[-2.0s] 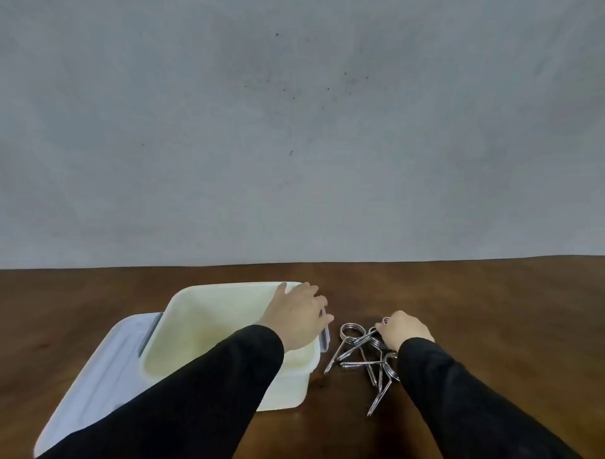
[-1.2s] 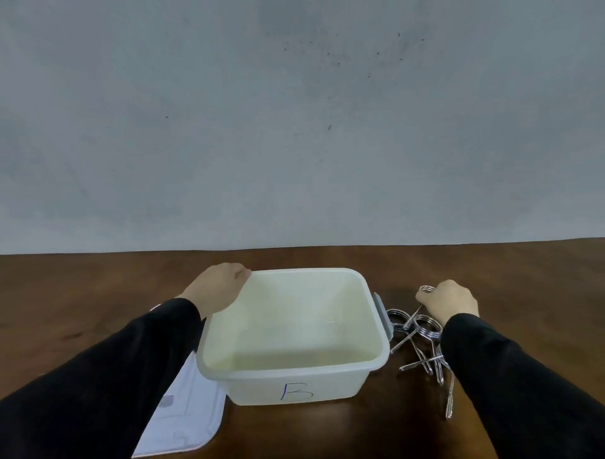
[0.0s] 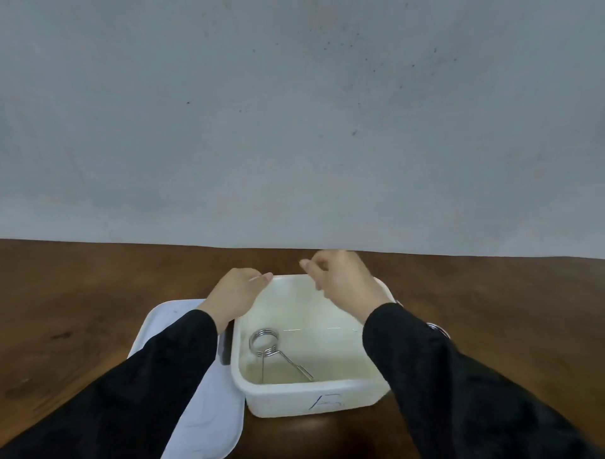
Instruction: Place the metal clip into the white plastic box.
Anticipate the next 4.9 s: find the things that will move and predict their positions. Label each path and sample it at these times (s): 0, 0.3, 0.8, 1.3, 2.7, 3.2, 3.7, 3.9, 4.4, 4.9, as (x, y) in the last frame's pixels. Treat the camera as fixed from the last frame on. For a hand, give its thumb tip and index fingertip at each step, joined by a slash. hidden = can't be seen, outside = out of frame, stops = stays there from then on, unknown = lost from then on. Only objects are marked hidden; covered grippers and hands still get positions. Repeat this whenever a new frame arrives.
metal spring clip: (456, 373) (456, 373) (462, 380) (459, 289) (273, 349) stops
metal spring clip: (438, 330) (438, 330) (438, 330) (438, 330) (438, 330) (434, 342) (456, 312) (447, 247) (341, 338) (346, 347)
left hand: (269, 272)/(259, 290) (272, 272)/(267, 287) (273, 272)/(272, 288) (273, 273)/(266, 292) (269, 273)/(268, 287) (269, 273)/(266, 289) (270, 273)/(263, 290) (270, 273)/(265, 286) (269, 273)/(261, 296) (269, 272)/(264, 293)
right hand: (305, 262)/(316, 281) (443, 318)/(453, 326) (451, 358)/(466, 354) (451, 277)/(460, 290) (429, 265)/(433, 275) (424, 335)/(438, 345) (450, 303)/(463, 319) (444, 232)/(467, 253) (338, 322)/(350, 326) (368, 252)/(374, 271)

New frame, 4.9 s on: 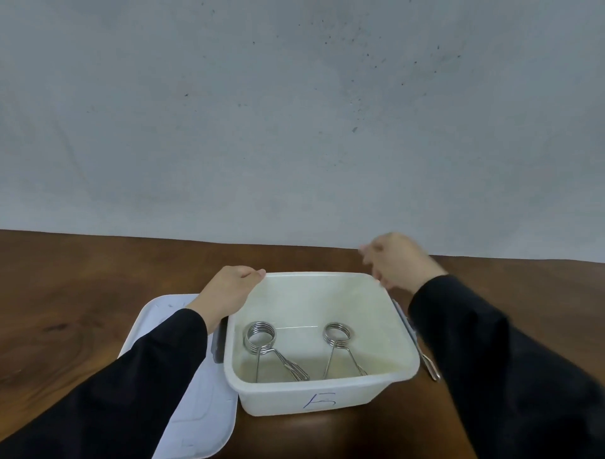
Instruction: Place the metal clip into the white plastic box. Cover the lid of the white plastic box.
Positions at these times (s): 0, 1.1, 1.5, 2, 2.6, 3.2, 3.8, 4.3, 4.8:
metal spring clip: (423, 355) (454, 260) (343, 305) (336, 337) (335, 341) (335, 341) (335, 341) (335, 341) hidden
white plastic box lid with grey handle: (187, 377) (187, 377) (187, 377) (187, 377) (187, 377) (187, 377) (160, 362) (190, 246) (320, 299)
left hand: (262, 268)/(256, 288) (263, 268)/(255, 288) (262, 268)/(258, 287) (261, 269)/(249, 292) (262, 268)/(256, 288) (187, 386)/(189, 392) (153, 438)/(165, 436) outside (256, 277)/(259, 284)
right hand: (362, 249)/(367, 268) (460, 260)/(456, 266) (347, 299)/(351, 306) (343, 338)/(347, 334) (351, 312)/(347, 316) (204, 453)/outside outside (350, 307)/(366, 262) (406, 305)/(403, 285)

